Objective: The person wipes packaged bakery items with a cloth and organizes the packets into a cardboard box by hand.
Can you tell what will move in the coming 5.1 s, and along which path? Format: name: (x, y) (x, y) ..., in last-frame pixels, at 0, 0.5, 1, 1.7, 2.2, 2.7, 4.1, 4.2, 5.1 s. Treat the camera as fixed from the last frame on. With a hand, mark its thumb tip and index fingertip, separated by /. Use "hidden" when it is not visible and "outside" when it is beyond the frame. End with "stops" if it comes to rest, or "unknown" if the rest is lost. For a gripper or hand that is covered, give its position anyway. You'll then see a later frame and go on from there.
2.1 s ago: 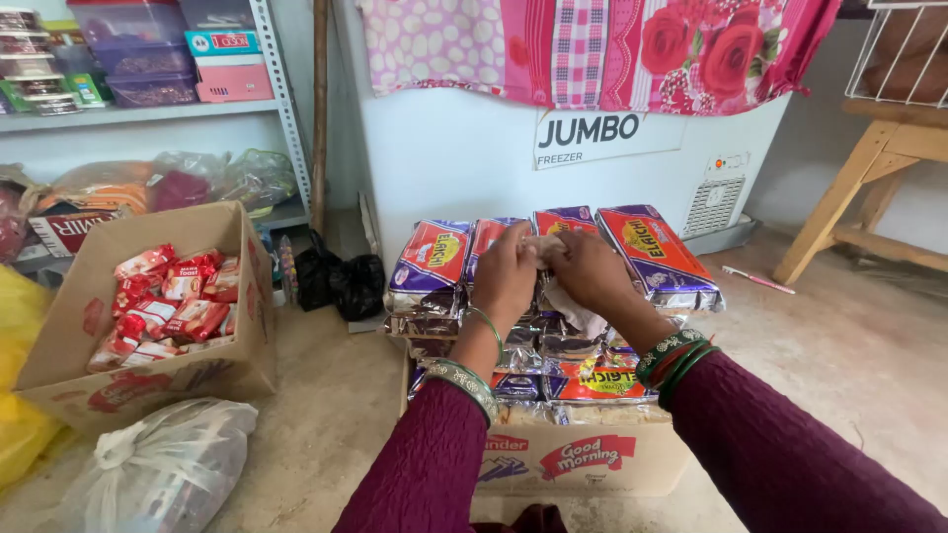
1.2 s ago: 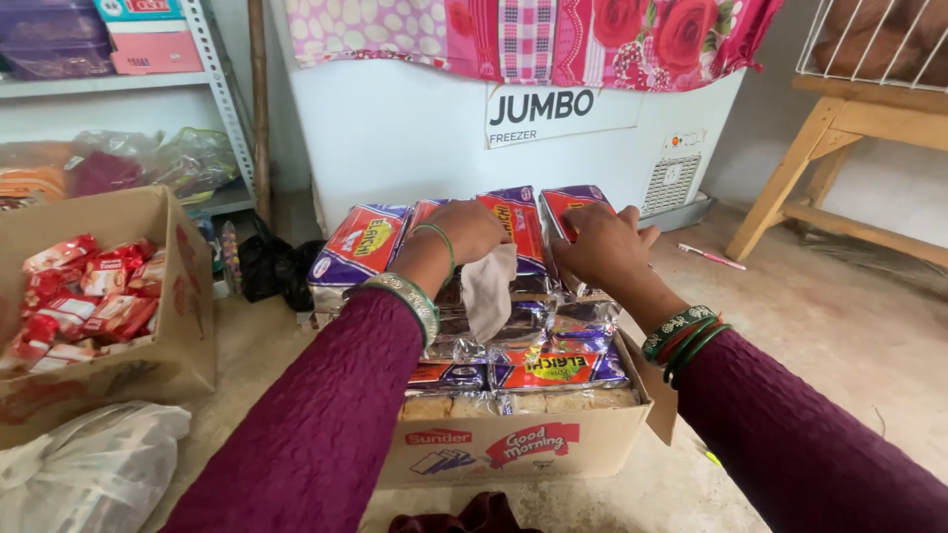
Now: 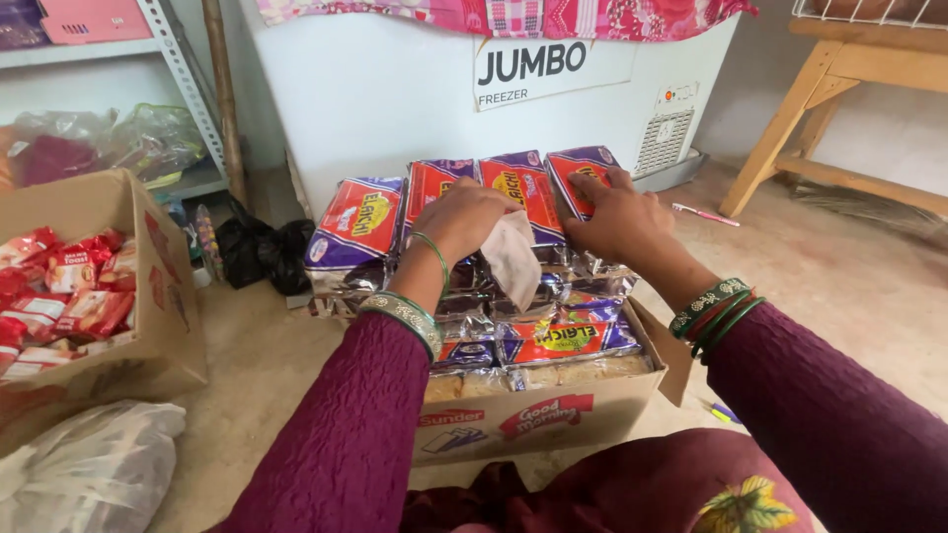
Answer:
pale pink cloth: (511, 258) (490, 262) (498, 253) (504, 249) (508, 250) (504, 239) (475, 259) stops
red and purple Elaichi toast packet: (592, 190) (650, 193) (752, 197) (680, 303) (674, 300) (633, 309) stops
red and purple Elaichi toast packet: (521, 200) (521, 200) (521, 200) (521, 200) (521, 200) (521, 200) (506, 182) (502, 180) (509, 184)
left hand: (500, 209)/(515, 209) (481, 217)/(500, 212) (482, 195)/(501, 207) (487, 194)/(501, 197) (489, 203)/(500, 205) (485, 171)/(493, 180) (471, 195)/(477, 183) (470, 195)/(473, 182) (463, 193)/(458, 170)
right hand: (568, 226)/(574, 174) (585, 220)/(591, 166) (714, 247)/(741, 205) (665, 358)/(680, 311) (663, 348)/(684, 306) (688, 234)/(711, 214) (522, 232)/(523, 191) (494, 236)/(517, 185) (490, 200)/(530, 160)

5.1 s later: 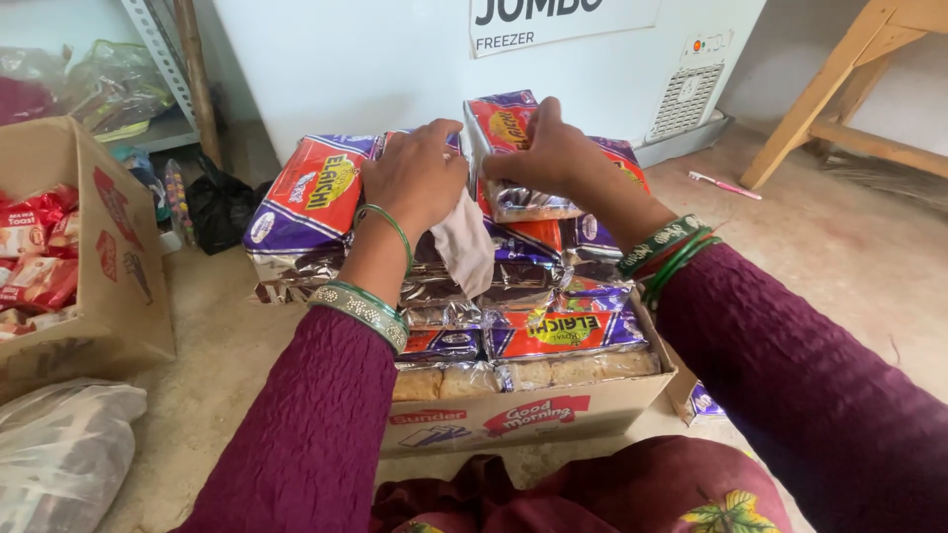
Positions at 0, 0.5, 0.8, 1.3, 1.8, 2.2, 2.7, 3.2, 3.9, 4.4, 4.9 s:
pale pink cloth: (465, 244) (465, 243) (465, 243) (466, 245) (466, 243) (465, 244) (447, 227) (441, 242) (449, 237) stops
red and purple Elaichi toast packet: (514, 152) (738, 205) (683, 311) (697, 349) (699, 352) (708, 365) (708, 365) (708, 365) (708, 365) (708, 365) hidden
red and purple Elaichi toast packet: (530, 237) (530, 237) (530, 237) (530, 237) (530, 237) (530, 237) (493, 180) (481, 195) (692, 118) (679, 337) (690, 360)
left hand: (456, 159)/(451, 129) (456, 158)/(462, 142) (457, 160)/(463, 149) (461, 160)/(465, 151) (459, 153)/(461, 160) (462, 152)/(464, 164) (420, 131)/(430, 133) (418, 151)/(415, 163) (417, 139)/(408, 156) stops
right hand: (489, 170)/(542, 120) (719, 241)/(773, 187) (668, 352)/(700, 299) (646, 383)/(654, 336) (647, 360)/(658, 341) (620, 168)/(640, 141) (489, 218)/(522, 153) (455, 269)/(500, 180) (699, 186)/(734, 99) (673, 374)/(688, 322) (650, 382)/(642, 346)

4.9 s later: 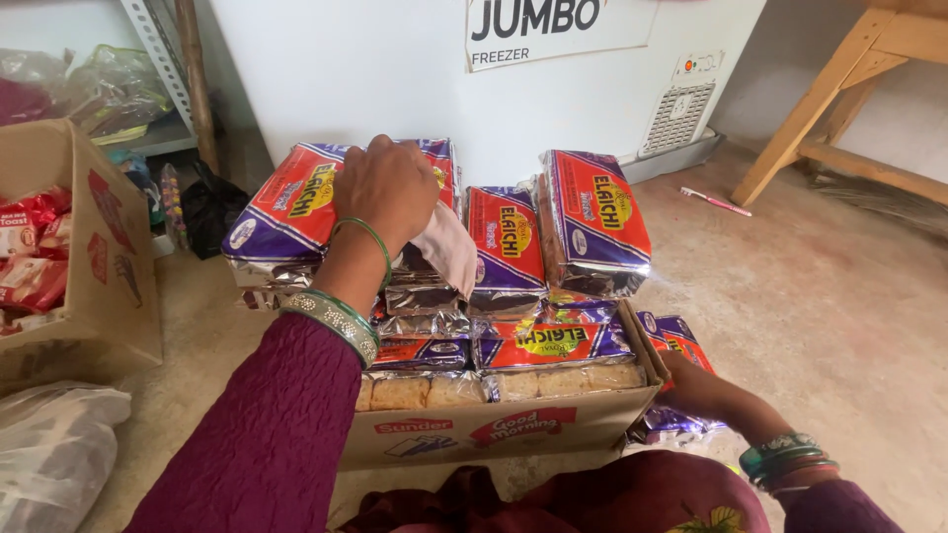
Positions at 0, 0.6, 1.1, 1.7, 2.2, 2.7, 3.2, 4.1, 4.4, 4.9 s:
pale pink cloth: (449, 247) (451, 253) (452, 251) (446, 249) (455, 252) (442, 242) (375, 252) (357, 255) (356, 258) (382, 266)
red and purple Elaichi toast packet: (677, 370) (662, 441) stops
red and purple Elaichi toast packet: (597, 212) (587, 205) (692, 193) (716, 358) (690, 356) (696, 368) stops
red and purple Elaichi toast packet: (434, 178) (434, 178) (434, 178) (434, 178) (434, 178) (434, 178) (410, 182) (391, 186) (405, 196) (627, 198)
left hand: (420, 155)/(407, 165) (423, 173)/(412, 174) (423, 171)/(413, 172) (422, 160)/(414, 166) (431, 167)/(420, 169) (415, 149)/(411, 164) (381, 168)/(394, 171) (325, 168)/(344, 164) (325, 163)/(344, 161) (361, 175)/(360, 186)
right hand: (640, 392)/(632, 357) (530, 243)/(568, 182) (669, 224)/(698, 164) (701, 372)/(715, 331) (686, 392)/(685, 346) (618, 196)/(635, 156) (411, 198)/(463, 151) (365, 220)/(385, 157) (416, 194)/(413, 163) (625, 196)/(631, 152)

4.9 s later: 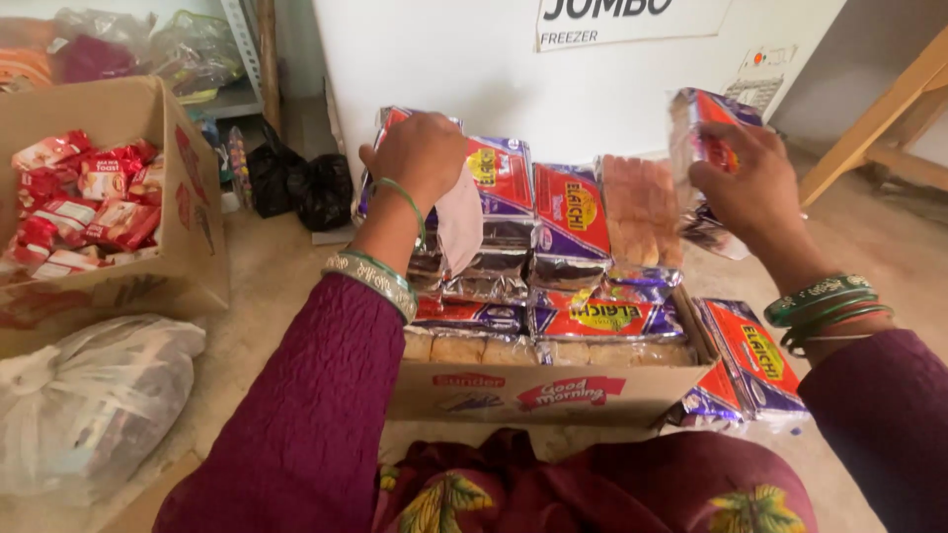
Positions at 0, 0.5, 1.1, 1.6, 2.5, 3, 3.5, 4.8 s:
pale pink cloth: (459, 222) (462, 217) (461, 219) (468, 206) (487, 178) (463, 229) (459, 230) (448, 233)
red and purple Elaichi toast packet: (718, 163) (798, 347) (812, 320) stops
red and purple Elaichi toast packet: (388, 145) (388, 145) (388, 145) (388, 145) (548, 158) (787, 247) (740, 334) hidden
left hand: (450, 135)/(445, 147) (451, 131)/(454, 143) (454, 134)/(451, 147) (456, 120)/(470, 128) (446, 116)/(466, 110) (460, 158)/(469, 160) (459, 164)/(469, 160) (438, 159)/(449, 156)
right hand: (700, 170)/(710, 128) (757, 343)/(777, 303) (755, 312)/(791, 275) (525, 182)/(537, 148) (563, 113)/(549, 122) (817, 215)/(796, 225) (750, 308)/(751, 310) (594, 220)/(620, 194)

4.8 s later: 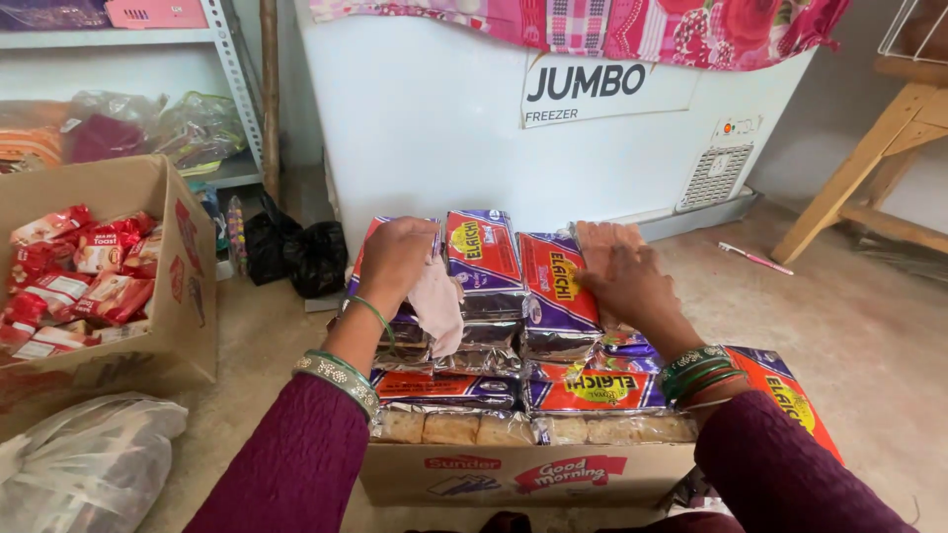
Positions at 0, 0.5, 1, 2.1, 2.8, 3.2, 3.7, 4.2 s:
clear-sided toast packet: (612, 266) (641, 254) (741, 353) (726, 387) stops
red and purple Elaichi toast packet: hidden (624, 304) (624, 304) (615, 299) (761, 277) (822, 383) (797, 388) (823, 397)
right hand: (579, 286)/(602, 259) (632, 253)/(677, 221) (740, 354)/(769, 322) (599, 314)/(627, 280) (744, 294)/(795, 246) (804, 395)/(853, 353) (771, 382)/(805, 345) (549, 295)/(593, 253)

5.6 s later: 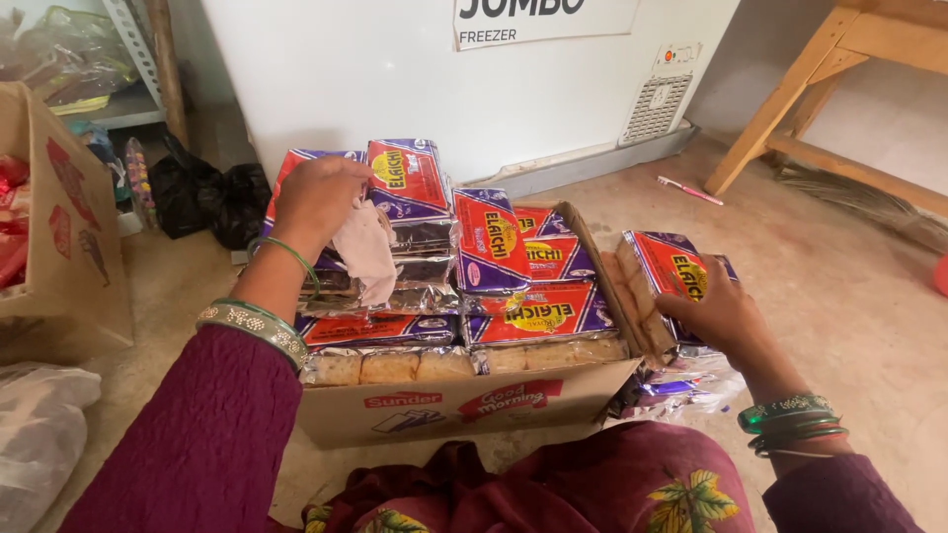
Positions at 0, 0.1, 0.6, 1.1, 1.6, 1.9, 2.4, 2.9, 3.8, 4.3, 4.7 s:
red and purple Elaichi toast packet: (407, 179) (407, 179) (407, 179) (407, 179) (401, 177) (401, 173) (400, 174) (684, 157) (735, 286) stops
red and purple Elaichi toast packet: (490, 241) (490, 241) (490, 241) (490, 241) (490, 241) (490, 241) (490, 241) (490, 241) (490, 241) (490, 241) (486, 211)
right hand: (663, 302)/(704, 258) (659, 301)/(703, 257) (470, 240)/(510, 179) (420, 268)/(451, 206) (408, 188)/(429, 197) (408, 196)/(435, 203) (408, 176)/(440, 176) (740, 159)/(729, 167) (755, 274)/(754, 270) (466, 247)/(513, 199) (468, 245)/(521, 179)

